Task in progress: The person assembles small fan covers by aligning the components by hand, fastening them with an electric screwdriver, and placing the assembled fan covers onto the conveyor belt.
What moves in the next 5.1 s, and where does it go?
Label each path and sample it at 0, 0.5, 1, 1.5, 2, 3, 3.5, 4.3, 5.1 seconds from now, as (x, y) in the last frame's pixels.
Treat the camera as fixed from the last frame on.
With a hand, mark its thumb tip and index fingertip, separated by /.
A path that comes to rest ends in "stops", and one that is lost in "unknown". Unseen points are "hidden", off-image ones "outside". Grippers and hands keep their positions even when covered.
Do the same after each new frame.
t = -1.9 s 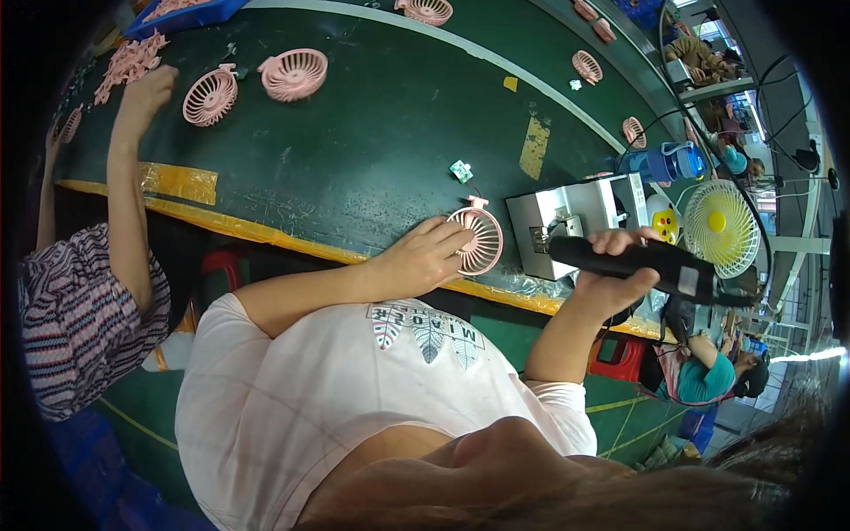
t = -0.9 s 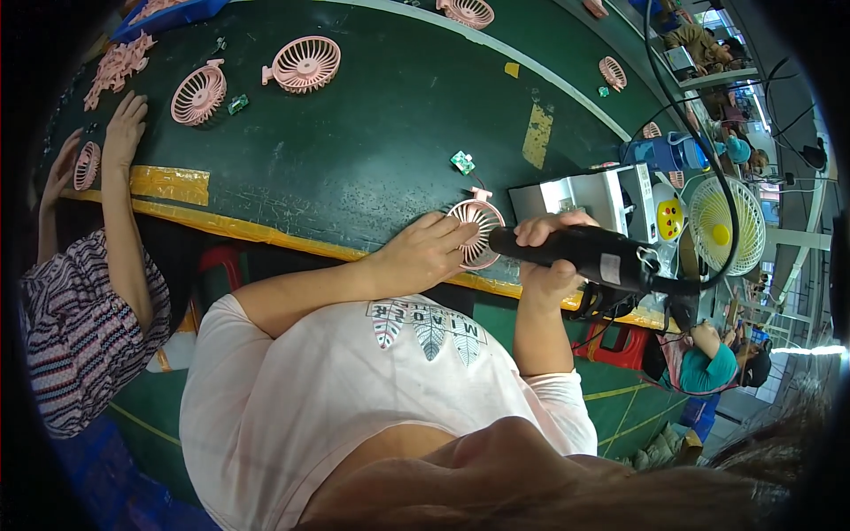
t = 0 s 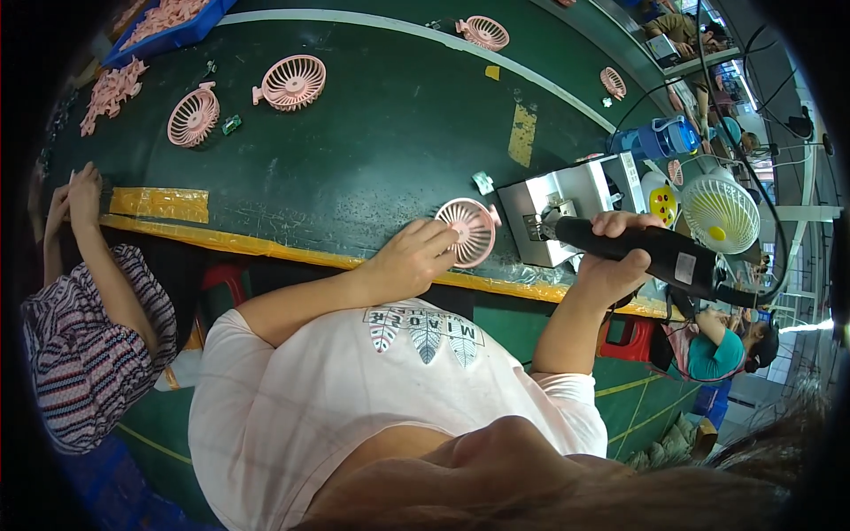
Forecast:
black electric screwdriver: (637, 250) (569, 241) (539, 234) (586, 251) (638, 253) (554, 233) (645, 265) (555, 234) (590, 243)
pink fan cover: (465, 232) (472, 252) (470, 250) (416, 52) stops
pink fan cover: (294, 82) (294, 82) (294, 82) (291, 85) (449, 213) (462, 234) (463, 227) (468, 244) (436, 127)
left hand: (439, 265)/(447, 256) (446, 280)/(455, 269) (447, 282)/(455, 271) (324, 103)/(328, 75) (437, 247)/(442, 235) (442, 270)/(442, 261) (440, 265)/(450, 257) (445, 277)/(455, 265) (413, 172)/(438, 145)
right hand: (649, 272)/(648, 217) (576, 268)/(560, 202) (515, 260)/(512, 204) (607, 271)/(587, 212) (645, 271)/(646, 220) (544, 256)/(539, 203) (656, 292)/(652, 227) (545, 264)/(537, 196) (605, 260)/(587, 203)

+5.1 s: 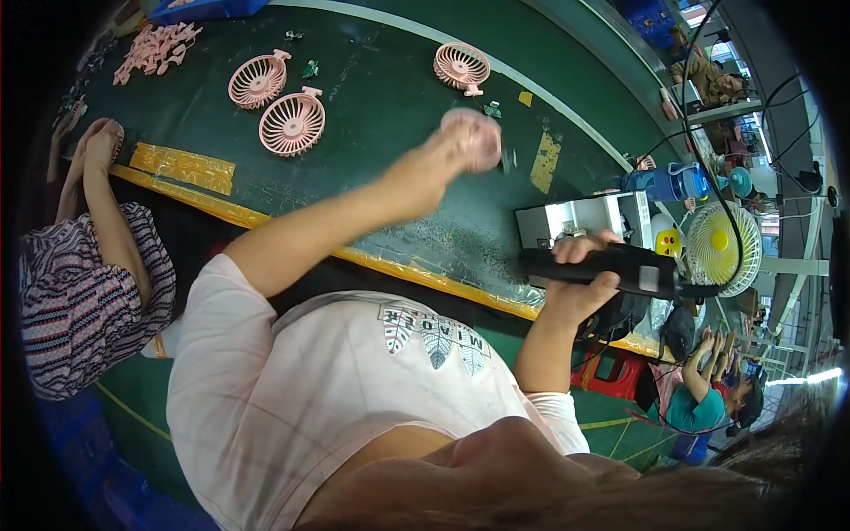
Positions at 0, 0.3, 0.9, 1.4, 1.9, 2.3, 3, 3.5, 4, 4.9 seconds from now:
black electric screwdriver: (600, 268) (605, 283) (645, 275) (584, 268) (573, 260) (644, 286) (577, 250) (584, 250) (579, 270) (616, 273)
pink fan cover: (471, 139) (496, 95) stops
pink fan cover: (291, 123) (291, 123) (473, 231) (485, 236) (487, 235) (485, 236) (490, 252) (489, 252) (498, 31) (498, 31)
pink fan cover: (258, 80) (258, 80) (258, 80) (258, 80) (258, 80) (258, 80) (258, 80) (258, 80) (258, 80) (484, 238)
left hand: (440, 179)/(469, 157) (352, 115)/(353, 78) (454, 265)/(456, 254) (465, 272)/(467, 260) (463, 272)/(465, 261) (454, 272)/(462, 266) (459, 283)/(472, 275) (453, 280)/(463, 272) (410, 52)/(415, 32) (460, 278)/(458, 267)
right hand: (614, 284)/(601, 231) (617, 304)/(606, 247) (650, 289)/(646, 246) (579, 293)/(575, 233) (563, 281)/(562, 227) (654, 308)/(656, 258) (571, 272)/(565, 216) (576, 270)/(575, 216) (566, 286)/(570, 232) (631, 297)/(617, 240)

